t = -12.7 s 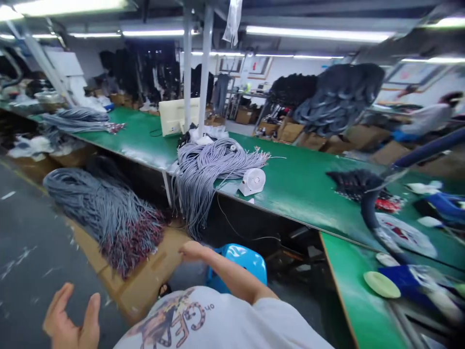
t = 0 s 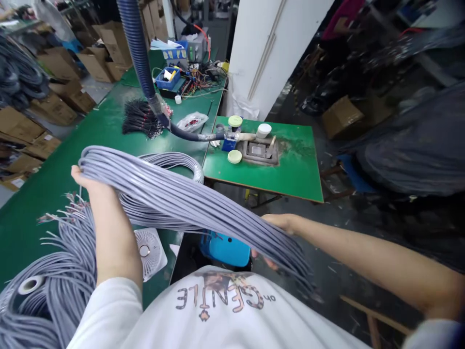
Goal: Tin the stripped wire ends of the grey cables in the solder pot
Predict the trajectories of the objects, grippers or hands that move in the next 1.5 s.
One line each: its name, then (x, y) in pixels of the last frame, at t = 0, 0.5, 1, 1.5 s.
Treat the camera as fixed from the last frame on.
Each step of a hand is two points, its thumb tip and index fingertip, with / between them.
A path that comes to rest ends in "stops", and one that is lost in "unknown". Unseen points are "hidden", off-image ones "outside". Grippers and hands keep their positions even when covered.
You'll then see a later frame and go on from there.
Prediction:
bundle of long grey cables: (156, 189) (164, 176) (177, 166) (207, 163)
left hand: (73, 150)/(101, 146) (130, 132)/(148, 138) (199, 152)/(185, 156) (217, 154)/(199, 161)

